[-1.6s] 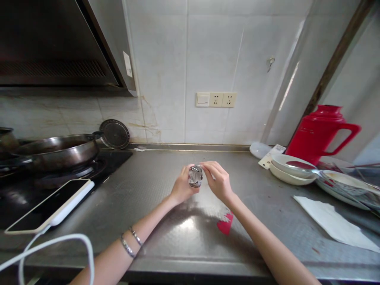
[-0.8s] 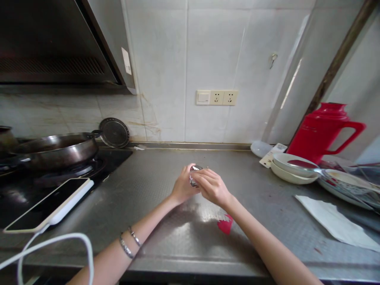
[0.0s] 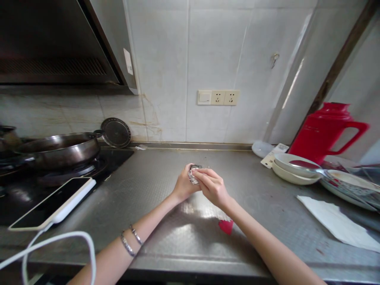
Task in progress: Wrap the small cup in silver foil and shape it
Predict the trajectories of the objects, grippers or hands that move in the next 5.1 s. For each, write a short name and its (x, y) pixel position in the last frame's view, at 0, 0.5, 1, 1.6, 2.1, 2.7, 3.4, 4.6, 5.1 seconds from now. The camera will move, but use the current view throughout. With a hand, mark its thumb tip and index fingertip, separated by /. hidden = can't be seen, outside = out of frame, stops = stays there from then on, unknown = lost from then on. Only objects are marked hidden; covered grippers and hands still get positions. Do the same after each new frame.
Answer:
small white wipe: (193, 171) (202, 165) (196, 167) (201, 165) (196, 169) (197, 170) hidden (197, 162) (197, 161)
right hand: (199, 179)/(191, 174) (207, 169)/(201, 165) (202, 176)/(194, 170) (207, 169)/(200, 167) (202, 177)/(194, 176) (203, 176)/(195, 172) (200, 180)/(189, 178) (201, 166)/(196, 163) (195, 176)/(196, 161)

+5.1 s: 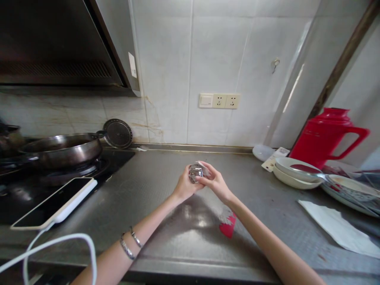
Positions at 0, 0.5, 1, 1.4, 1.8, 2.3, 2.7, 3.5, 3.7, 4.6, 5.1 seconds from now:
small shiny silver cup: (196, 173) (199, 172) (199, 176) (198, 176) (198, 175) (200, 179) (199, 179) (199, 178) (199, 178) stops
small white wipe: (199, 163) (205, 161) (202, 164) (204, 165) (204, 164) (204, 167) (200, 170) (204, 167) (199, 169) (204, 166) (198, 172)
left hand: (205, 184)/(197, 167) (209, 193)/(193, 159) (204, 189)/(199, 162) (204, 189)/(198, 162) (204, 189)/(196, 159) (205, 193)/(201, 163) (204, 191)/(199, 164) (202, 190)/(199, 167) (204, 191)/(200, 167) (205, 192)/(201, 168) (208, 194)/(203, 171)
right hand: (197, 178)/(197, 163) (203, 168)/(201, 161) (201, 169)/(198, 165) (206, 166)/(201, 166) (206, 166)/(202, 166) (207, 166)/(204, 169) (204, 174)/(198, 174) (209, 170)/(203, 170) (206, 173)/(198, 171) (211, 171)/(202, 167) (206, 178)/(196, 174)

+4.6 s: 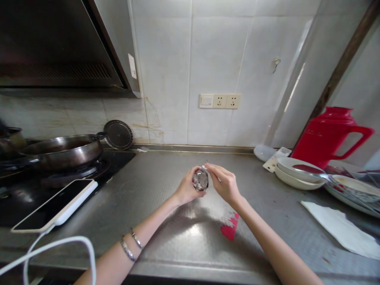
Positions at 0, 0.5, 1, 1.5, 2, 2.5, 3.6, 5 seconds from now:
small shiny silver cup: (201, 180) (200, 182) (197, 176) (199, 178) (196, 176) (192, 172) (195, 175) (197, 172)
small white wipe: (204, 167) (198, 173) (194, 181) (206, 166) (201, 171) (196, 178) (196, 177) (198, 163)
left hand: (206, 194)/(201, 169) (209, 195)/(204, 172) (205, 191)/(198, 168) (208, 191)/(201, 171) (206, 186)/(197, 168) (202, 182)/(193, 166) (205, 187)/(195, 168) (203, 182)/(197, 163)
right hand: (211, 172)/(203, 168) (207, 180)/(196, 176) (204, 185)/(192, 183) (213, 168)/(207, 168) (207, 175)/(201, 176) (202, 183)/(194, 183) (203, 183)/(194, 181) (198, 184)/(198, 164)

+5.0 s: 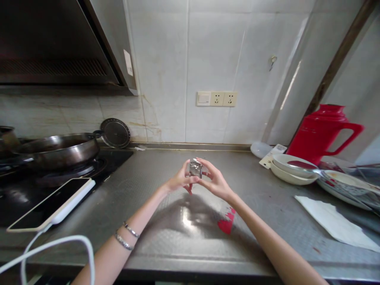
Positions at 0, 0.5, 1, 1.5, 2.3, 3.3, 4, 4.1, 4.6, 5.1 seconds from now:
small shiny silver cup: (195, 169) (195, 173) (195, 173) (196, 175) (196, 175) (195, 173) (197, 176) (196, 175) (192, 170) (195, 173)
small white wipe: (195, 160) (199, 162) (197, 161) (199, 165) (200, 164) (192, 176) (197, 167) (196, 167) (193, 171) (201, 164)
left hand: (200, 179)/(194, 160) (201, 191)/(192, 155) (203, 189)/(194, 160) (204, 190)/(196, 164) (201, 189)/(197, 167) (203, 187)/(196, 165) (206, 189)/(199, 168) (206, 187)/(198, 167) (204, 182)/(193, 164) (204, 186)/(196, 166)
right hand: (195, 180)/(196, 161) (195, 176)/(196, 161) (202, 166)/(198, 163) (206, 168)/(200, 169) (208, 168)/(201, 166) (202, 179)/(191, 178) (205, 171)/(197, 167) (204, 173)/(196, 167) (201, 178)/(191, 173) (208, 168)/(200, 163)

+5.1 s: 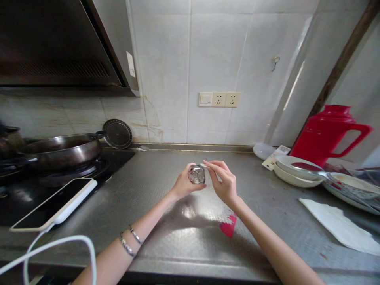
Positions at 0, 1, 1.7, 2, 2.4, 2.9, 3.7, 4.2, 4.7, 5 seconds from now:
small white wipe: (203, 165) (192, 177) (197, 172) (200, 168) (199, 170) (204, 164) (195, 162) (203, 160) (198, 163) (200, 165)
left hand: (207, 187)/(198, 167) (202, 184)/(196, 166) (204, 181)/(195, 163) (206, 182)/(198, 166) (205, 180)/(197, 166) (205, 186)/(200, 169) (203, 178)/(201, 168) (206, 194)/(194, 155) (205, 188)/(194, 159) (205, 191)/(197, 162)
right hand: (210, 170)/(203, 164) (200, 183)/(190, 182) (205, 180)/(197, 174) (207, 175)/(199, 170) (206, 177)/(198, 173) (211, 168)/(204, 166) (198, 186)/(197, 163) (197, 180)/(199, 161) (202, 170)/(199, 164) (204, 169)/(202, 168)

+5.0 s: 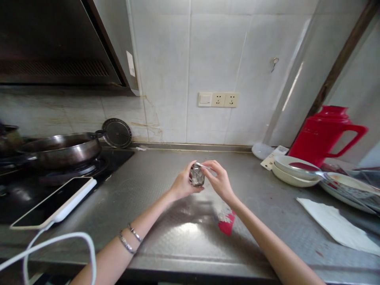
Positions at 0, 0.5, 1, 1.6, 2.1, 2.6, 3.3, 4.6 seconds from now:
small white wipe: (199, 165) (198, 167) (196, 168) (198, 169) (195, 172) (202, 163) (200, 166) (194, 170)
left hand: (204, 190)/(196, 162) (203, 190)/(197, 164) (203, 188)/(197, 164) (203, 186)/(195, 163) (202, 183)/(193, 163) (205, 183)/(197, 168) (204, 186)/(196, 170) (204, 184)/(196, 171)
right hand: (203, 168)/(201, 167) (204, 171)/(198, 171) (203, 175)/(194, 171) (203, 177)/(193, 173) (200, 182)/(191, 178) (208, 168)/(202, 168) (206, 172)/(200, 171) (201, 178)/(192, 173)

